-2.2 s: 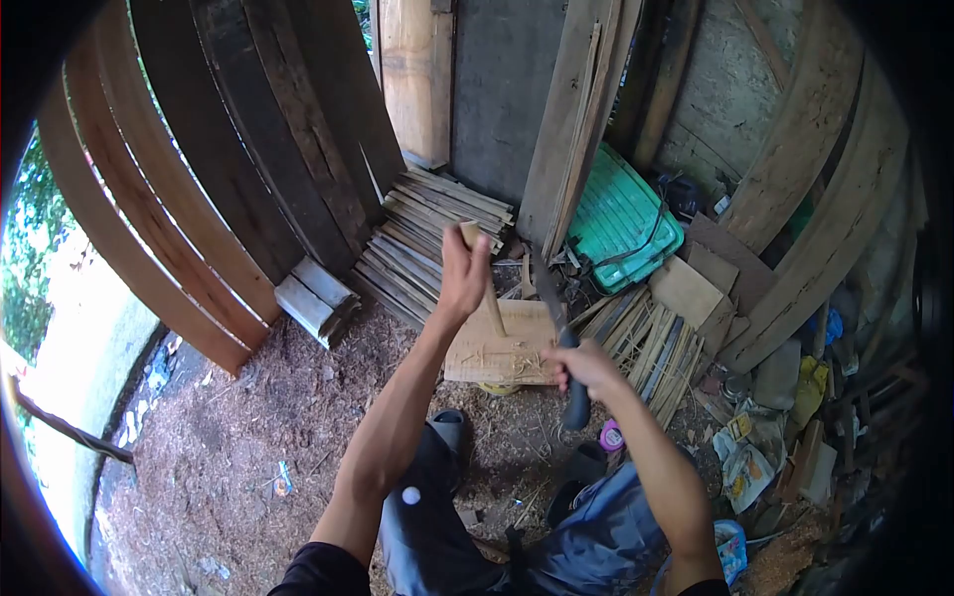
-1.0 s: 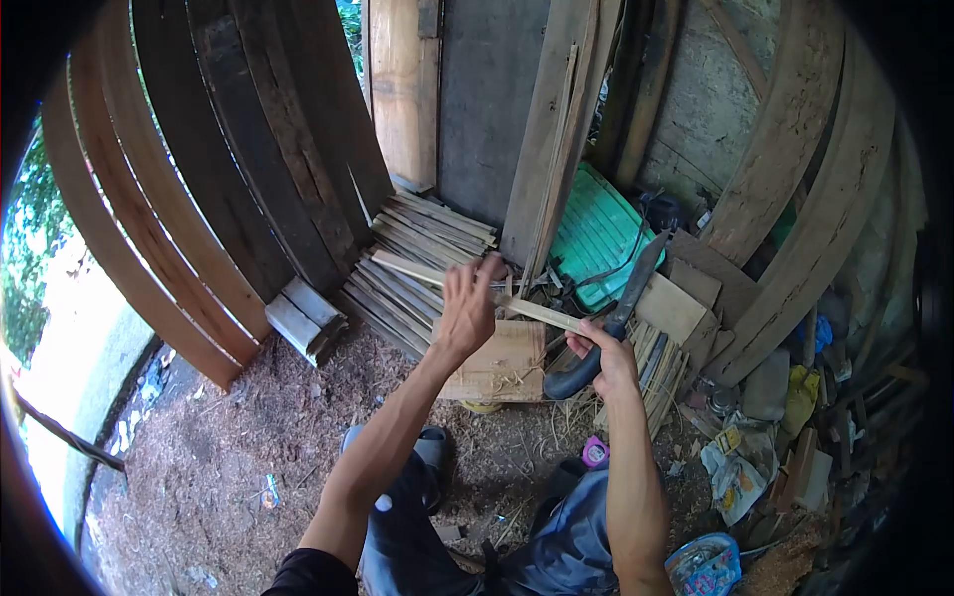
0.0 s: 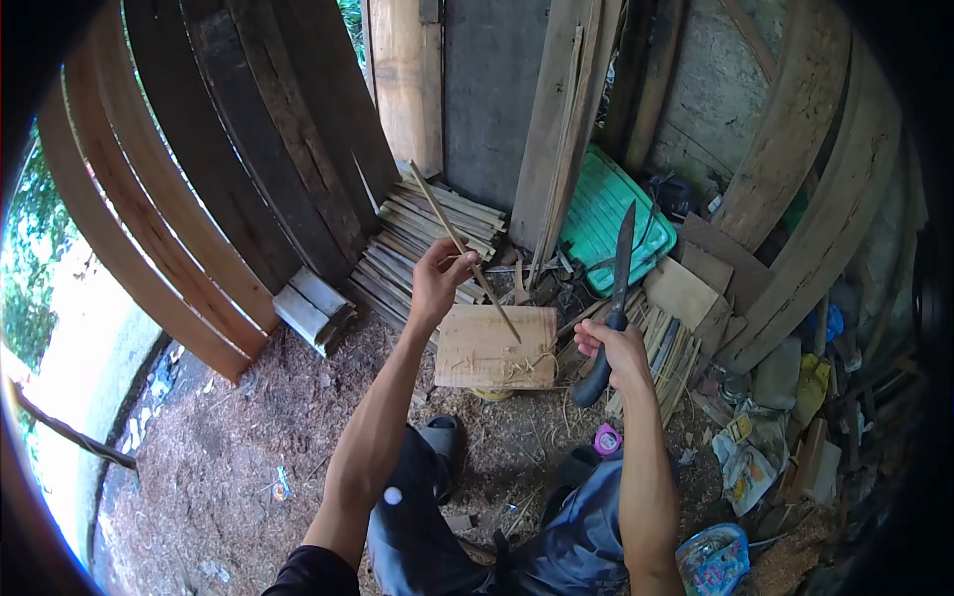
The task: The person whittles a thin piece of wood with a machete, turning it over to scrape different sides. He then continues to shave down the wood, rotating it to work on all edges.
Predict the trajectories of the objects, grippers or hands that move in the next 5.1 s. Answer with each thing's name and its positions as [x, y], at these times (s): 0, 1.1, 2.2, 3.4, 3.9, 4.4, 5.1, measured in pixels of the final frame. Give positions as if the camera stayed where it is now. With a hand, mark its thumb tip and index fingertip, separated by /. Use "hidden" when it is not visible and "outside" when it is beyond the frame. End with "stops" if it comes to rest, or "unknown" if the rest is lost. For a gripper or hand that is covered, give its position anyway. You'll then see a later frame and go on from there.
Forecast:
machete with black handle: [617, 310] [494, 366] [476, 359] [537, 320] [551, 278] [534, 279] [530, 278]
thin bamboo strip: [468, 259] [461, 299] [443, 302] [470, 299] [485, 292] [494, 290] [499, 300]
left hand: [471, 254]/[469, 241] [428, 233]/[442, 249] [397, 238]/[415, 249] [451, 241]/[462, 252] [484, 251]/[485, 233] [500, 263]/[499, 248] [506, 275]/[505, 260]
right hand: [588, 321]/[596, 324] [488, 396]/[499, 404] [474, 396]/[484, 403] [546, 323]/[531, 352] [568, 308]/[538, 335] [552, 312]/[529, 342] [549, 308]/[526, 339]

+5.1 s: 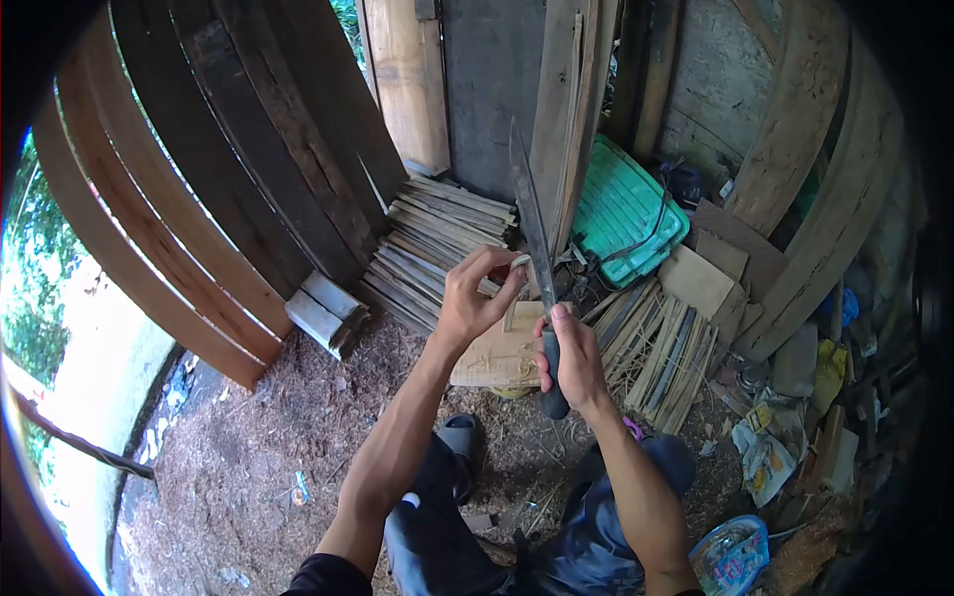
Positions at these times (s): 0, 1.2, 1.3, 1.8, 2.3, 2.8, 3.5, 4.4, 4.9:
machete with black handle: [543, 274] [513, 352] [510, 348] [522, 363] [523, 375] [505, 353] [513, 369] [624, 283] [627, 291]
thin bamboo strip: [511, 298] [478, 293] [475, 288] [470, 288] [469, 285] [454, 278] [460, 278] [499, 310] [493, 260]
left hand: [518, 271]/[516, 257] [441, 245]/[436, 239] [441, 243]/[436, 238] [432, 240]/[428, 237] [433, 238]/[430, 237] [422, 237]/[417, 241] [430, 237]/[425, 239] [553, 306]/[553, 293] [474, 267]/[443, 242]
right hand: [563, 305]/[541, 337] [518, 352]/[513, 385] [516, 352]/[513, 385] [522, 362]/[524, 393] [523, 374]/[526, 403] [504, 353]/[502, 383] [513, 368]/[511, 398] [605, 279]/[595, 294] [606, 292]/[599, 296]

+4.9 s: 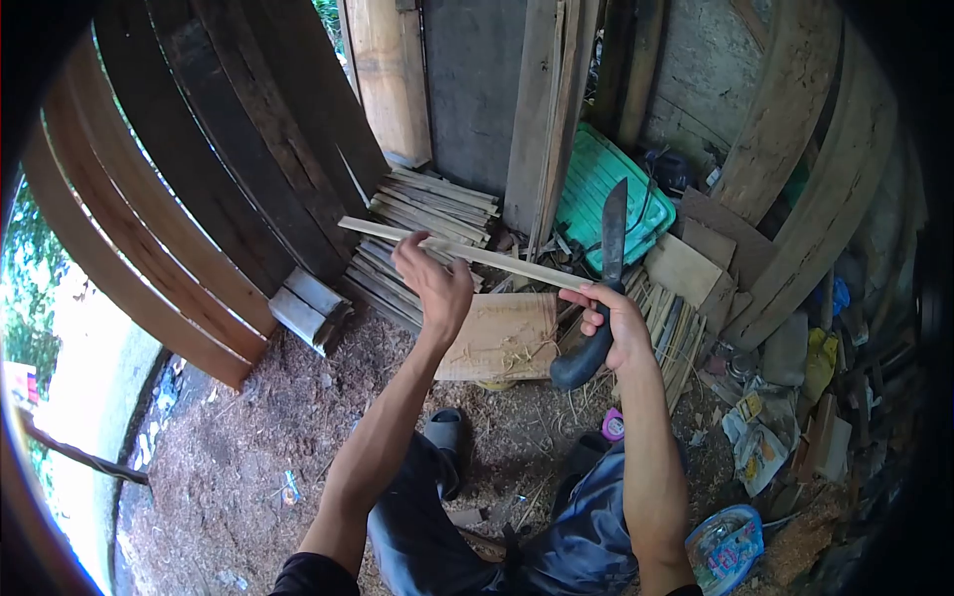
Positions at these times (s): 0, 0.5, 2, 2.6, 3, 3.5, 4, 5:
machete with black handle: [610, 283] [590, 302] [545, 302] [490, 368] [496, 365] [485, 361] [484, 375] [502, 385]
thin bamboo strip: [470, 253] [444, 232] [451, 270] [428, 297] [438, 302] [423, 303] [410, 316] [413, 310]
left hand: [451, 261]/[419, 236] [408, 225]/[411, 217] [454, 264]/[454, 256] [368, 240]/[404, 262] [390, 244]/[423, 273] [366, 245]/[395, 268] [334, 264]/[368, 285] [324, 256]/[360, 271]
right hand: [588, 284]/[580, 289] [577, 293]/[566, 296] [530, 322]/[542, 339] [496, 365]/[493, 396] [497, 365]/[500, 397] [494, 368]/[496, 401] [486, 383]/[493, 413] [497, 391]/[506, 420]

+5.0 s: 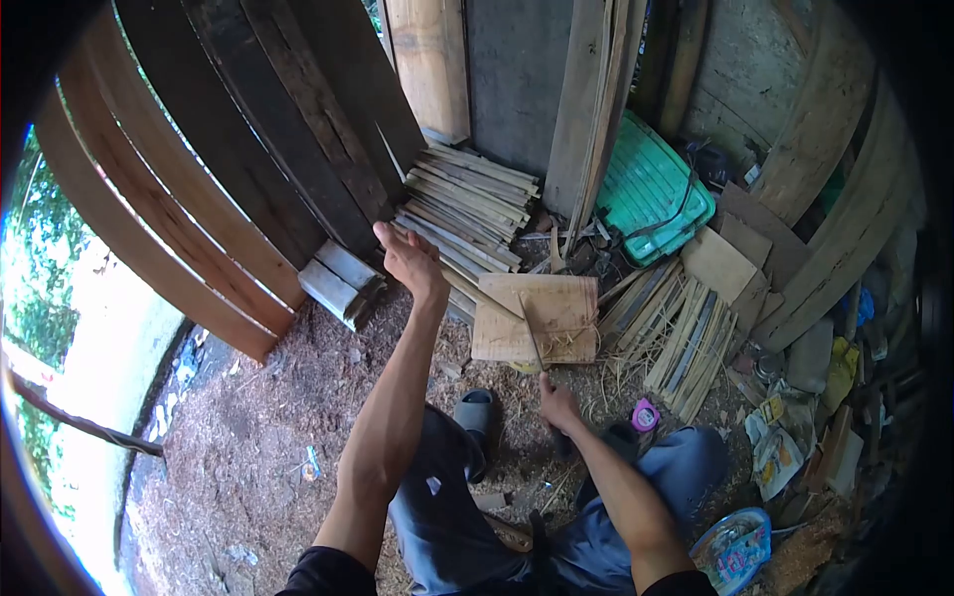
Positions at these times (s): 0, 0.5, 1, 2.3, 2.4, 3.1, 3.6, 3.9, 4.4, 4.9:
machete with black handle: [541, 368] [541, 332] [511, 313] [529, 344] [542, 350] [535, 352] [514, 314] [510, 323] [531, 335] [535, 346]
thin bamboo strip: [465, 285] [471, 270] [492, 260] [491, 270] [489, 267] [485, 268] [491, 269] [494, 270] [477, 263] [474, 266]
left hand: [373, 224]/[410, 241] [400, 203]/[422, 194] [441, 191]/[453, 192] [425, 204]/[439, 207] [427, 204]/[440, 209] [419, 204]/[431, 210] unknown
right hand: [537, 373]/[543, 404] [545, 338]/[544, 375] [521, 334]/[519, 370] [530, 348]/[530, 374] [541, 351]/[532, 388] [533, 355]/[533, 391] [518, 322]/[509, 362] [512, 331]/[514, 361] [531, 339]/[531, 375] [534, 348]/[531, 385]

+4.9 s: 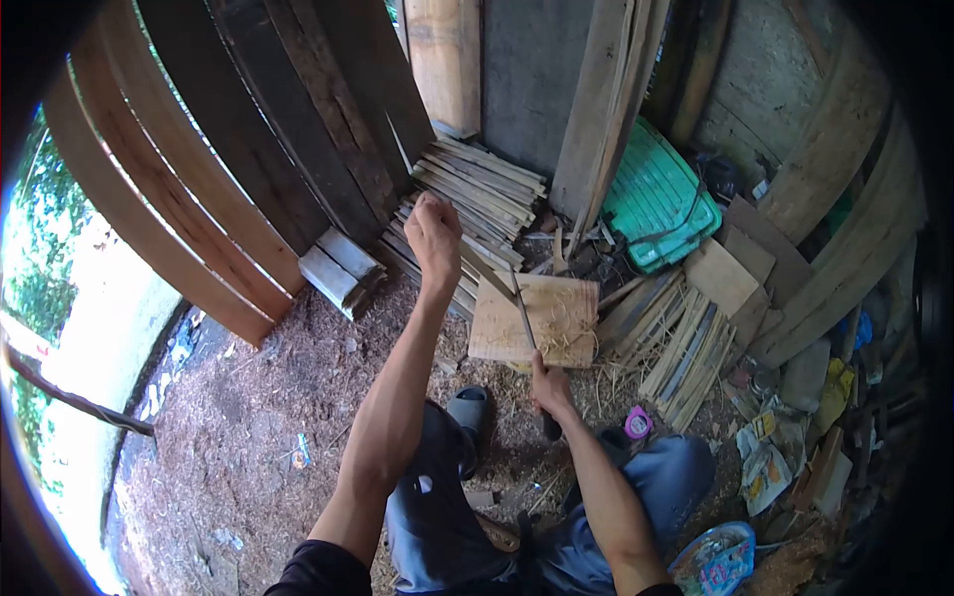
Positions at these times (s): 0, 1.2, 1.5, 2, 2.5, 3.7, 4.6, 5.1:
machete with black handle: [534, 347] [487, 307] [516, 339] [517, 346] [518, 349] [530, 354] [565, 323] [576, 314]
thin bamboo strip: [479, 264] [479, 267] [475, 274] [477, 272] [472, 271] [466, 261] [518, 247] [531, 283]
left hand: [425, 200]/[443, 221] [419, 208]/[439, 222] [403, 218]/[425, 228] [404, 211]/[426, 222] [397, 211]/[418, 222] [405, 195]/[417, 194] [520, 252]/[516, 246] [531, 290]/[536, 275]
right hand: [532, 349]/[527, 387] [497, 325]/[496, 364] [515, 342]/[505, 378] [517, 351]/[512, 387] [524, 358]/[526, 384] [533, 358]/[530, 390] [575, 354]/[587, 339] [625, 288]/[631, 275]

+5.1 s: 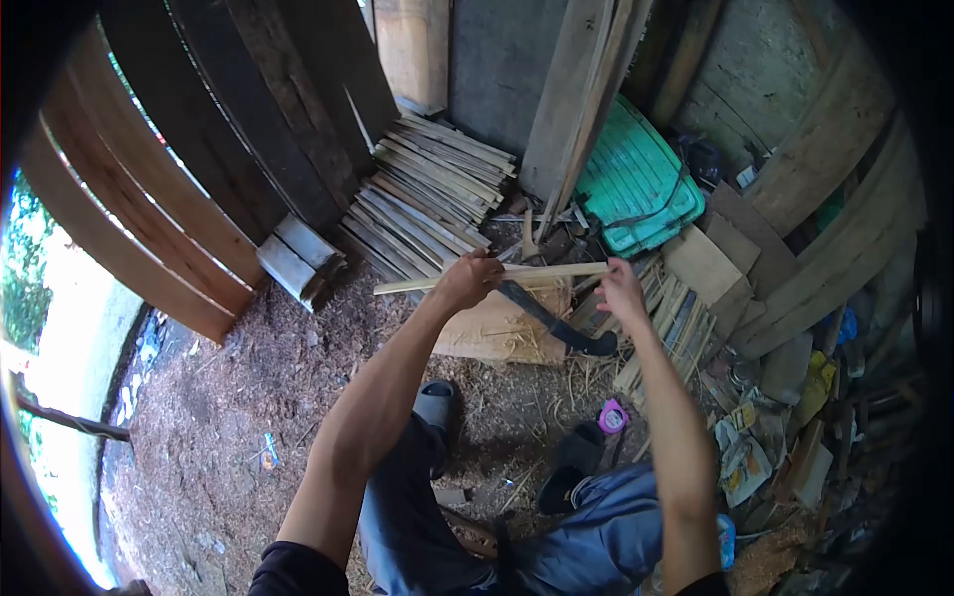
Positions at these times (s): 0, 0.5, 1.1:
thin bamboo strip: [495, 276] [508, 302] [499, 303]
left hand: [495, 284]/[500, 268] [499, 313]/[504, 293] [482, 307]/[484, 296]
right hand: [600, 281]/[607, 266] [599, 316]/[597, 311] [591, 317]/[587, 303]

